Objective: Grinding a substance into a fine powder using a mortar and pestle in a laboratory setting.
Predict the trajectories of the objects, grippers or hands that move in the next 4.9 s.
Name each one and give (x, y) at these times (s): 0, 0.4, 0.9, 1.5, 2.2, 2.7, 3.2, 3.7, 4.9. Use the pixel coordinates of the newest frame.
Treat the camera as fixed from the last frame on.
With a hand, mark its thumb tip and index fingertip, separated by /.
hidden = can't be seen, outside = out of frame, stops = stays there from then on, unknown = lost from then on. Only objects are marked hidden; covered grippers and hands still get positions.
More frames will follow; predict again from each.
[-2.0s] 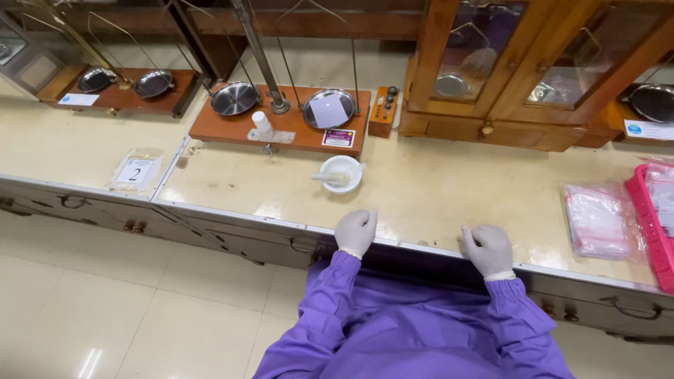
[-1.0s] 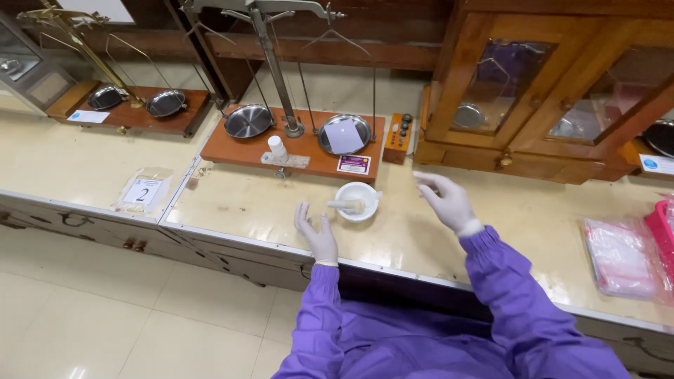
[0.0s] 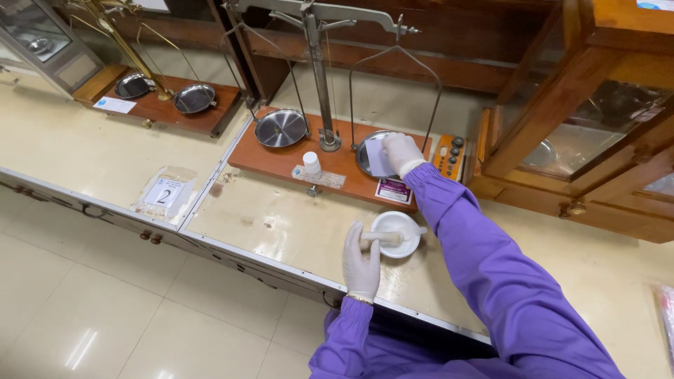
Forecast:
white ceramic mortar: (395, 234) (395, 234) (395, 234) (395, 234) (395, 234) (395, 234) (395, 239) (394, 263) (508, 330)
off-white pestle: (382, 238) (381, 236) (381, 240) (378, 238) (379, 242) (379, 240) (382, 242) (382, 246) (520, 321)
small translucent plastic spoon: (422, 230) (422, 230) (421, 233) (419, 236) (418, 206) (401, 175) (398, 180) (405, 185) (405, 185)
left hand: (377, 242)/(361, 225) (381, 243)/(371, 228) (381, 250)/(376, 239) (385, 255)/(371, 236) (387, 256)/(377, 251) (387, 253)/(370, 231) (403, 263)/(375, 233) (425, 301)/(404, 259) outside/(522, 330)
right hand: (385, 149)/(383, 151) (376, 166)/(376, 162) (396, 236)/(397, 232) (418, 243)/(420, 239) (436, 223)/(436, 220) (412, 184)/(404, 182) (409, 211)/(403, 202) (390, 269)/(391, 255) (541, 345)/(551, 333)

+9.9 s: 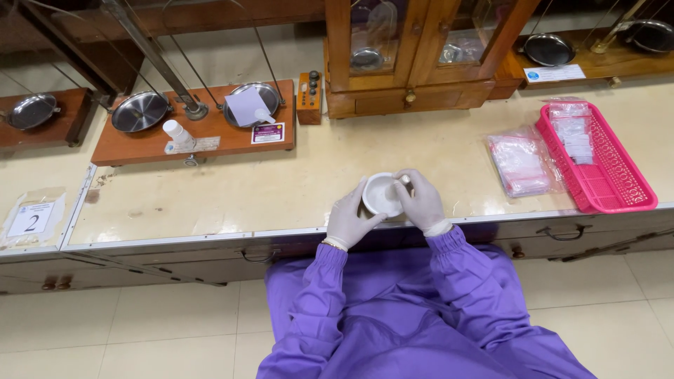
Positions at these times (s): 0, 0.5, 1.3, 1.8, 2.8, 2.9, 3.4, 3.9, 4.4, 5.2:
white ceramic mortar: (383, 195) (381, 195) (382, 194) (384, 195) (385, 194) (385, 193) (387, 194) (391, 184) stops
off-white pestle: (398, 186) (389, 189) (390, 191) (398, 187) (391, 189) (394, 190) (405, 187) (402, 172) (400, 178) (411, 176)
left hand: (386, 217)/(365, 178) (386, 217)/(365, 178) (386, 217)/(365, 177) (386, 217)/(365, 178) (388, 217)/(365, 178) (387, 216)/(365, 177) (389, 216)/(365, 177) (401, 209)/(375, 159) stops
right hand: (395, 184)/(395, 177) (385, 184)/(384, 179) (386, 187)/(383, 181) (396, 181)/(394, 174) (391, 181)/(388, 175) (391, 185)/(387, 182) (407, 183)/(407, 177) (395, 166)/(398, 163) (395, 175)/(396, 173) (409, 172)/(405, 171)

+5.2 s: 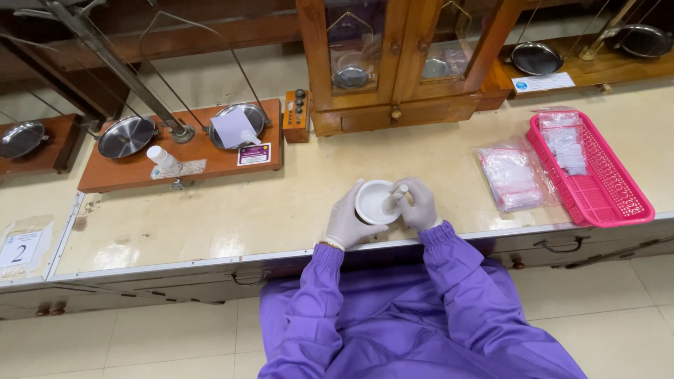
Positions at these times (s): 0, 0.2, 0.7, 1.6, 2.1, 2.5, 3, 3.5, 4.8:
off-white pestle: (396, 197) (393, 198) (391, 200) (386, 195) (388, 196) (384, 195) (377, 199) (382, 193) (391, 188)
right hand: (393, 194)/(391, 191) (390, 195)/(389, 193) (388, 200)/(389, 197) (383, 192)/(386, 193) (382, 193)/(384, 187) (383, 193)/(383, 184) (372, 200)/(369, 192) (380, 192)/(380, 186) (387, 185)/(387, 180)

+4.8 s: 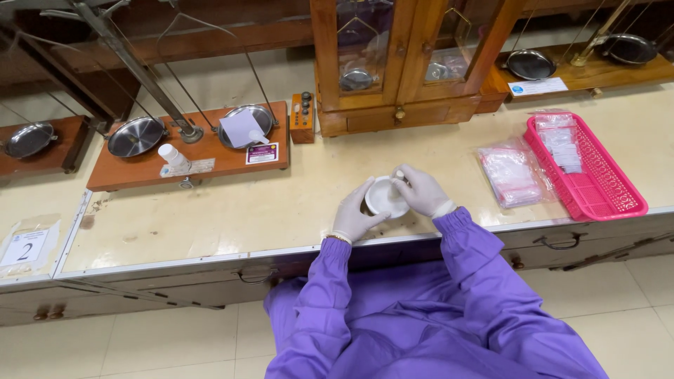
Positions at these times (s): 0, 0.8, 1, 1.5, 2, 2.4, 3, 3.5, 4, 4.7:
off-white pestle: (396, 183) (394, 183) (381, 192) (390, 192) (390, 190) (391, 186) (393, 186) (392, 192) (392, 194) (398, 192)
right hand: (393, 181)/(392, 176) (391, 180)/(391, 175) (377, 190)/(376, 184) (386, 190)/(386, 184) (386, 186)/(385, 180) (388, 183)/(388, 177) (390, 182)/(389, 176) (389, 189)/(387, 183) (387, 192)/(385, 185) (418, 181)/(409, 180)

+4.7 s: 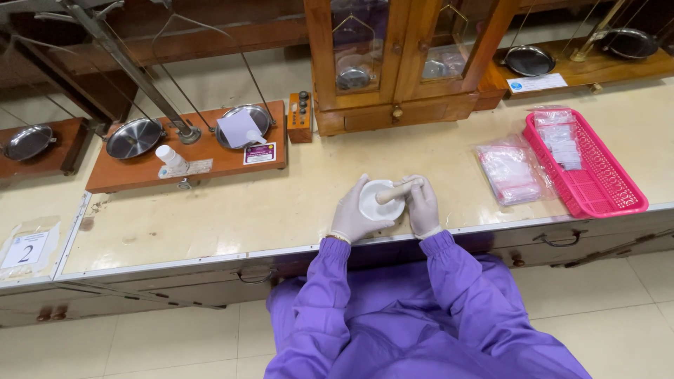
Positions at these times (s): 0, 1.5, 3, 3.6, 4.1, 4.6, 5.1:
off-white pestle: (396, 192) (385, 196) (386, 194) (386, 189) (385, 189) (382, 189) (375, 194)
right hand: (416, 181)/(407, 179) (379, 193)/(378, 189) (385, 193)/(386, 188) (384, 188)/(382, 183) (384, 185)/(382, 180) (380, 187)/(378, 182) (371, 191)/(370, 185)

